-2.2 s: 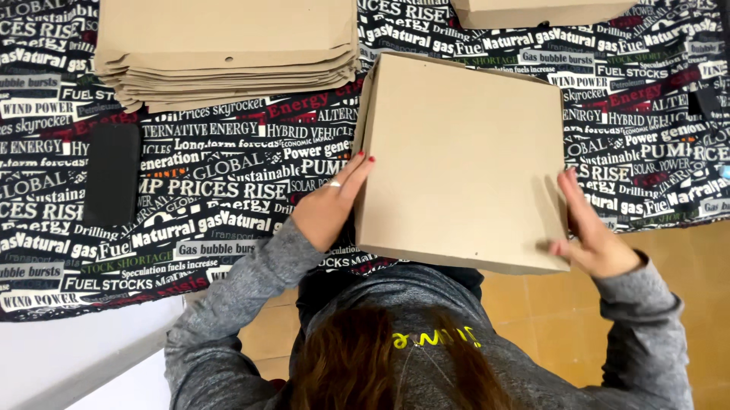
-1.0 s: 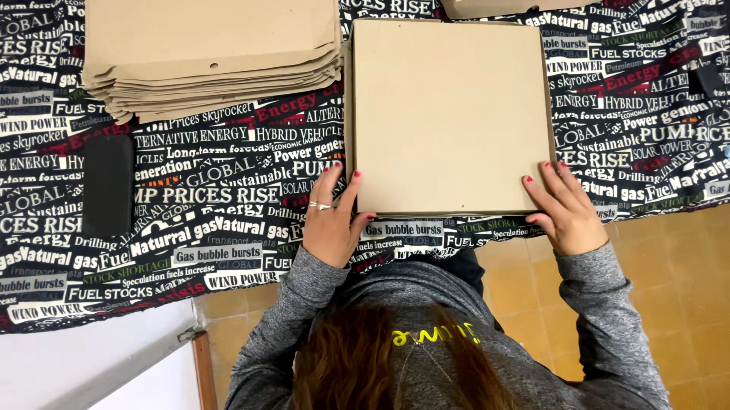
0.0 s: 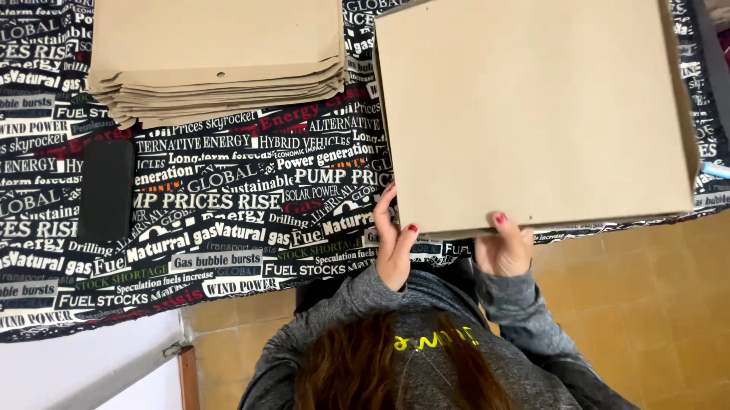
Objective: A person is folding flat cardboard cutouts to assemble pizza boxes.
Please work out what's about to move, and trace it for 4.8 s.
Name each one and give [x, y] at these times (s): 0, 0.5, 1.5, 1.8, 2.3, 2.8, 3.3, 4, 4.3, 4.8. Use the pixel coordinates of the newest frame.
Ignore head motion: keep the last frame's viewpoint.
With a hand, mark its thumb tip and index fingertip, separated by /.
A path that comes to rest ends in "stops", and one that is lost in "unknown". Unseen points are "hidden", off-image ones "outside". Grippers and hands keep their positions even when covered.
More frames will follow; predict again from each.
closed cardboard pizza box: [534, 108] [567, 25] outside outside stops
cardboard box half with round hole: [217, 27] [217, 27] [217, 27] [214, 28] [224, 3] [367, 167] [390, 200] [388, 203] stops
left hand: [415, 227]/[394, 191] [393, 227]/[393, 202] [355, 202]/[361, 183] [283, 75]/[284, 62] [292, 64]/[304, 60] [386, 190]/[391, 146] [286, 118]/[281, 99] [285, 110]/[291, 109] stops
right hand: [507, 225]/[526, 205] [578, 69]/[600, 41] [534, 30]/outside [437, 112]/[415, 88] [440, 110]/[444, 75] [458, 99]/[469, 56] [473, 81]/[466, 77] [464, 80]/[438, 91] [476, 71]/[453, 81] [452, 101]/[442, 91]

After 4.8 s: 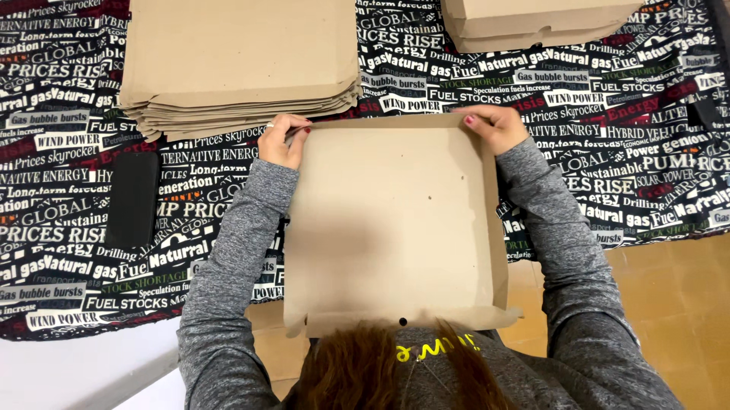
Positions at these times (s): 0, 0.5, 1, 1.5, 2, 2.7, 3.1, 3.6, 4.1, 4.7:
cardboard box half with round hole: [396, 222] [407, 160] [379, 166] [378, 185] [386, 205] [383, 206] [380, 216] [382, 216] [389, 150] [393, 193]
left hand: [304, 127]/[307, 125] [227, 116]/[285, 106] [300, 133]/[276, 100] [293, 139]/[276, 104] [286, 132]/[292, 122] [289, 129]/[292, 116] [294, 130]/[298, 119] [300, 131]/[296, 116] [253, 144]/[287, 112] [289, 136]/[295, 122]
right hand: [462, 120]/[453, 110] [530, 106]/[525, 98] [496, 190]/[492, 183] [467, 83]/[456, 78] [471, 83]/[454, 81] [469, 80]/[447, 86] [454, 100]/[430, 102] [448, 116]/[445, 111] [526, 120]/[517, 123] [450, 89]/[449, 68]

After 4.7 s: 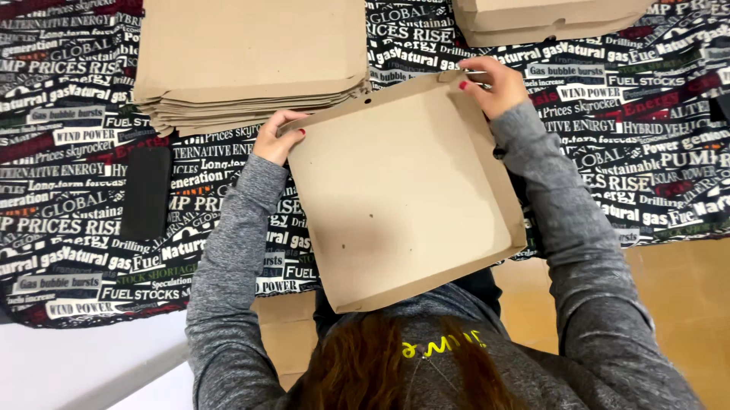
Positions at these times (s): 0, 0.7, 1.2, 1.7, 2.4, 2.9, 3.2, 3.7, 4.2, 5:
cardboard box half with round hole: [405, 191] [404, 196] [403, 202] [421, 178] [402, 184] [406, 187] [405, 186] [403, 188] [390, 157] outside
left hand: [301, 134]/[307, 119] [300, 133]/[311, 123] [303, 134]/[314, 124] [266, 132]/[317, 116] [307, 144]/[296, 107] [307, 152]/[302, 114] [306, 151]/[303, 114] [301, 153]/[304, 111] [282, 128]/[273, 92] [274, 113]/[274, 104]
right hand: [464, 86]/[464, 65] [464, 79]/[457, 74] [456, 87]/[448, 77] [533, 111]/[522, 107] [501, 143]/[494, 130] [484, 83]/[470, 72] [479, 81]/[469, 71] [490, 106]/[488, 76] [509, 250]/[504, 202] [629, 23]/[620, 19]

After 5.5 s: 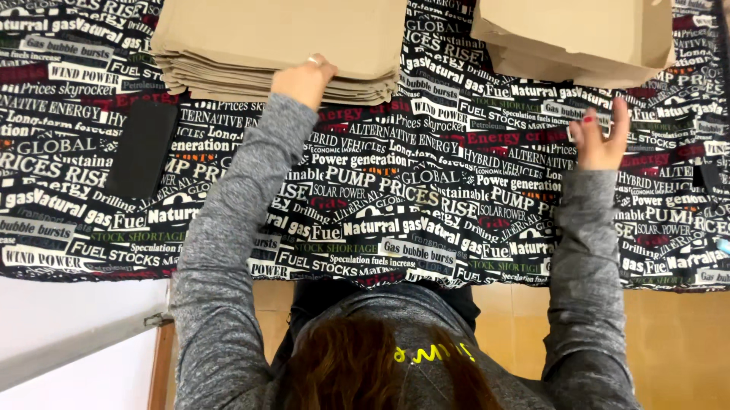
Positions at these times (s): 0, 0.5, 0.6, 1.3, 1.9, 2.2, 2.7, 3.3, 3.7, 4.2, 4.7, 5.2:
plain cardboard box lid: [281, 23] [280, 27] [277, 30] [351, 153] [397, 211] [397, 222] [412, 222] [416, 230] [410, 231] [412, 179] [382, 197] [402, 224]
left hand: [316, 82]/[328, 75] [327, 82]/[330, 75] [325, 77]/[329, 73] [379, 230]/[389, 219] [338, 194]/[334, 151] [321, 130]/[310, 105] [341, 117]/[348, 109] [342, 119]/[352, 115] [345, 124]/[358, 119] [320, 168]/[334, 117] [299, 136]/[304, 112] [327, 143]/[346, 134]
right hand: [585, 113]/[623, 92] [552, 135]/[564, 116] [549, 138]/[561, 118] [522, 134]/[504, 123] [488, 135]/[492, 113] [501, 148]/[505, 133] [519, 123]/[511, 116] [528, 123]/[506, 135] [495, 152]/[491, 130] [540, 139]/[532, 129] [500, 224]/[504, 208] [483, 128]/[472, 113]

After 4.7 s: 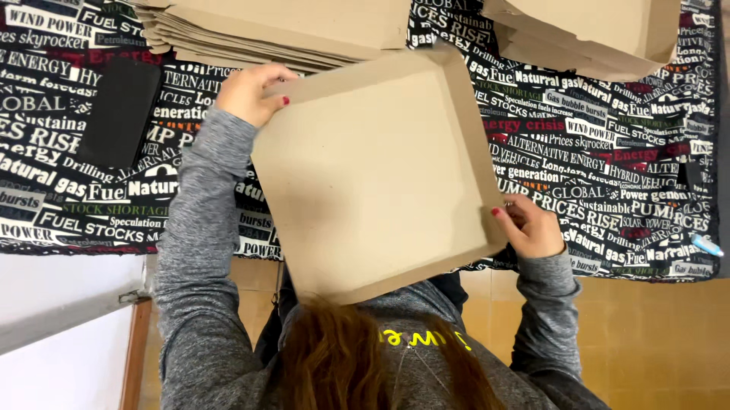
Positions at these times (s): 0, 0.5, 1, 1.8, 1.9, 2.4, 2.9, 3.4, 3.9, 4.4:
plain cardboard box lid: [379, 177] [398, 205] [398, 209] [398, 213] [400, 211] [402, 213] [417, 175] [389, 181] [399, 189] [394, 197]
left hand: [294, 106]/[300, 80] [324, 115]/[345, 107] [328, 115]/[347, 108] [331, 114]/[353, 109] [331, 115]/[353, 110] [339, 109]/[351, 93] [308, 156]/[329, 93] [312, 100]/[310, 70] [312, 101]/[324, 84] [317, 100]/[329, 80]
right hand: [497, 209]/[501, 193] [489, 110]/[478, 94] [483, 112]/[475, 91] [484, 116]/[469, 100] [483, 119]/[474, 104] [477, 122]/[480, 118] [534, 152]/[528, 149] [500, 207]/[499, 218] [499, 94]/[484, 93] [494, 106]/[480, 94]

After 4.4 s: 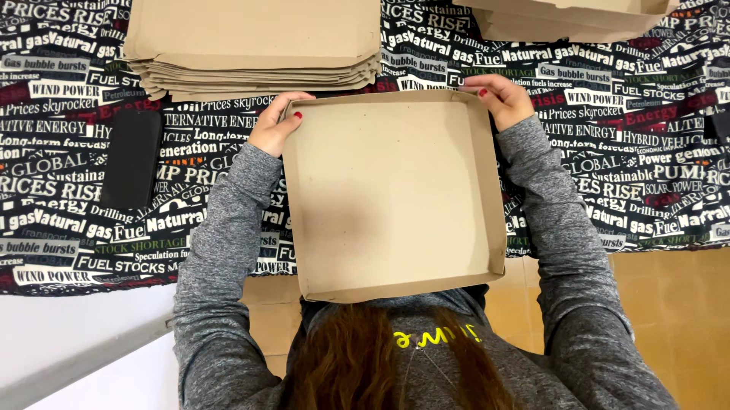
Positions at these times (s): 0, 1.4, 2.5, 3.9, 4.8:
cardboard box half with round hole: [576, 5] [576, 5] [576, 5] [602, 14] [464, 184]
plain cardboard box lid: [392, 196] [384, 197] [387, 199] [329, 47] [519, 45]
left hand: [303, 115]/[311, 94] [292, 114]/[302, 105] [296, 114]/[303, 105] [192, 87]/[191, 51] [329, 108]/[323, 71]
right hand: [478, 90]/[462, 81] [452, 87]/[451, 74] [452, 91]/[443, 77] [535, 31]/[545, 30] [653, 161]/[565, 124]

